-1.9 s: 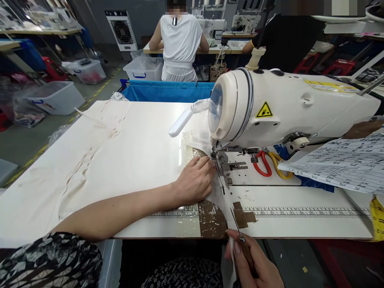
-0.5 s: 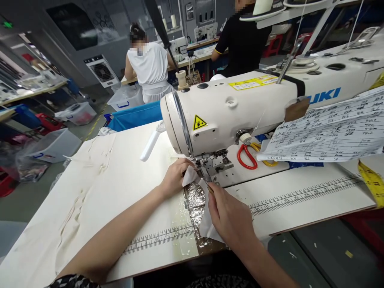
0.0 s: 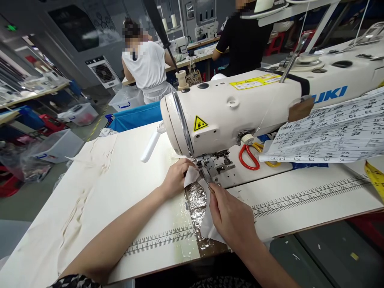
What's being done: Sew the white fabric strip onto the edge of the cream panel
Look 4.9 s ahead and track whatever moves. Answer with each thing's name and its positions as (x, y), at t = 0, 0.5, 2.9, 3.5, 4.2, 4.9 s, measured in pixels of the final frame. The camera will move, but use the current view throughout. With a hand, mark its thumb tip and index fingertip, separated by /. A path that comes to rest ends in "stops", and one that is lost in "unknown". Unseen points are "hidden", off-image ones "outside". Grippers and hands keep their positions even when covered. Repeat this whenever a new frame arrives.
cream fabric panel: (206, 205) (205, 202) (223, 235) (215, 224) (208, 217) (198, 214)
wooden-handled awl: (210, 187) (211, 183) (244, 232) (234, 209) (221, 197) (208, 202)
left hand: (198, 172)/(197, 174) (197, 171)/(197, 170) (196, 179)/(201, 174) (192, 178)/(201, 174) (191, 183)/(200, 177) (196, 181)/(200, 175)
right hand: (216, 192)/(210, 185) (214, 190)/(209, 183) (234, 239)/(230, 229) (226, 219)/(223, 210) (216, 202)/(212, 200) (206, 207)/(198, 198)

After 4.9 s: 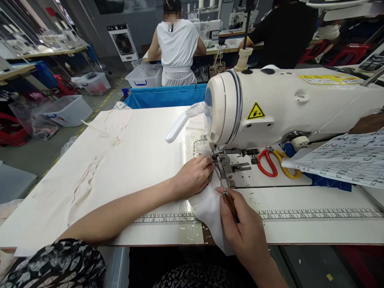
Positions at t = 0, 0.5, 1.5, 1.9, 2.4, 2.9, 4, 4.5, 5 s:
cream fabric panel: (210, 204) (212, 205) (213, 190) (213, 190) (213, 190) (213, 190) (218, 210) (219, 214) (223, 211)
wooden-handled awl: (226, 195) (229, 205) (230, 182) (231, 182) (232, 182) (231, 181) (240, 215) (241, 230) (239, 220)
left hand: (211, 172)/(215, 168) (212, 162)/(210, 165) (214, 161)/(211, 166) (211, 161)/(210, 165) (212, 162)/(211, 165) (210, 161)/(212, 163) (211, 172)/(219, 173) (209, 182)/(220, 174) (214, 183)/(220, 170)
right hand: (224, 199)/(216, 189) (226, 212)/(216, 199) (231, 189)/(225, 180) (232, 188)/(226, 179) (233, 188)/(226, 178) (233, 187)/(226, 179) (240, 222)/(233, 213) (242, 242)/(235, 221) (245, 229)/(235, 215)

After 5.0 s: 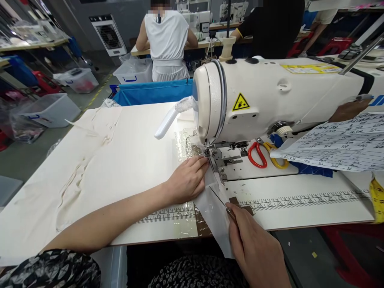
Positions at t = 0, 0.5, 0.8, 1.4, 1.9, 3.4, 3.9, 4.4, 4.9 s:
cream fabric panel: (214, 204) (214, 201) (213, 197) (205, 183) (205, 183) (195, 155) (193, 163) stops
wooden-handled awl: (229, 211) (226, 202) (222, 200) (213, 186) (217, 193) (238, 174) (237, 183) stops
red and yellow scissors: (264, 153) (264, 153) (264, 153) (264, 153) (264, 153) (264, 153) (258, 152) (291, 192) (287, 222)
white fabric strip: hidden hidden hidden hidden hidden (227, 214) (229, 227) (230, 231) (233, 223)
left hand: (206, 178)/(212, 165) (208, 183)/(212, 167) (208, 185)/(212, 168) (203, 174)/(208, 161) (207, 180)/(210, 168) (211, 184)/(212, 172) (222, 232)/(218, 227) (230, 257)/(226, 223) (237, 224)/(240, 230)
right hand: (236, 219)/(227, 207) (233, 209)/(224, 199) (229, 204)/(220, 196) (220, 192)/(212, 185) (221, 200)/(214, 194) (242, 183)/(239, 172) (257, 157)/(264, 159) (291, 199)/(289, 196) (266, 238)/(290, 232)

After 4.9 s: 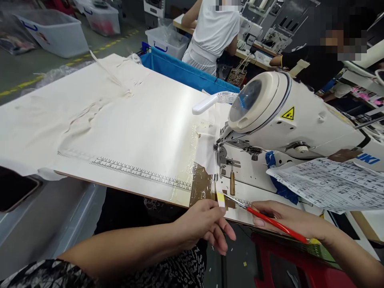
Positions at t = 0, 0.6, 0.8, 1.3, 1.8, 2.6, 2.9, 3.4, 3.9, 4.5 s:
cream fabric panel: (206, 150) (206, 150) (206, 150) (206, 150) (206, 150) (206, 150) (206, 150) (208, 135) (208, 138) (208, 134)
wooden-handled awl: (232, 179) (232, 179) (232, 179) (232, 179) (232, 179) (234, 176) (242, 191) (235, 207) (237, 209) (233, 193)
red and yellow scissors: (264, 217) (256, 207) (263, 218) (258, 252) (254, 255) (262, 195) stops
white fabric strip: (221, 206) (219, 207) (218, 208) (219, 216) (219, 244) (211, 196) (212, 196) (217, 208) (218, 211) (217, 213)
yellow-taped strip piece: (220, 197) (219, 195) (221, 198) (224, 206) (210, 216) hidden hidden hidden hidden hidden
left hand: (228, 206)/(227, 212) (223, 200)/(224, 213) (225, 201)/(222, 216) (226, 212)/(223, 224) (224, 244)/(220, 256) (224, 175)/(212, 186) (225, 180)/(214, 187) (213, 162)/(213, 163) (212, 168)/(214, 161) (211, 168)/(214, 158)
right hand: (249, 221)/(263, 224) (244, 217)/(258, 215) (255, 226)/(263, 235) (241, 259)/(250, 251) (238, 257)/(264, 262) (236, 182)/(235, 177) (235, 188)/(227, 185) (224, 206)/(221, 197) (225, 209)/(222, 199) (229, 197)/(226, 189)

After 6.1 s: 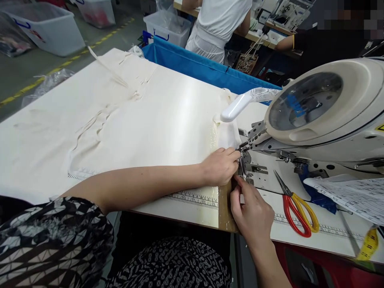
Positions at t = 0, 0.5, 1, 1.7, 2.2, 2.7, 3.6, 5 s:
wooden-handled awl: (244, 178) (243, 178) (242, 173) (314, 211) outside (337, 262) (275, 247) (259, 196)
white fabric strip: (242, 199) (240, 198) (255, 212) (286, 242) (260, 231) (325, 258) (254, 248) (253, 220)
left hand: (235, 170)/(231, 169) (235, 168)/(233, 168) (230, 161)/(235, 161) (270, 249)/(271, 232) (277, 225)/(254, 224) (304, 287)/(292, 285) (272, 251)/(247, 238) (237, 220)/(241, 220)
right hand: (240, 186)/(235, 177) (240, 186)/(236, 177) (239, 181)/(236, 171) (312, 227)/(316, 204) (353, 262)/(347, 256) unknown

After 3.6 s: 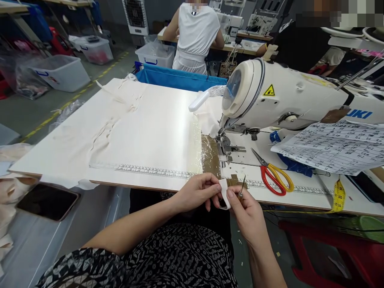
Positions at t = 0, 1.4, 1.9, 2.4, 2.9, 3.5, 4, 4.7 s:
wooden-handled awl: (241, 193) (234, 165) (231, 156) (233, 155) (237, 170) (233, 167) (231, 164) (229, 161)
white fabric strip: (224, 194) (228, 181) (228, 182) (228, 182) (228, 180) (227, 180) (228, 181) (227, 183)
left hand: (228, 185)/(219, 190) (212, 179)/(217, 181) (217, 171)/(219, 161) stops
right hand: (228, 190)/(226, 195) (227, 164)/(233, 170) (225, 156)/(230, 160) (228, 156)/(230, 156) (238, 172)/(237, 167) (233, 166)/(233, 166) (232, 166)/(231, 164) (228, 163)/(228, 160)

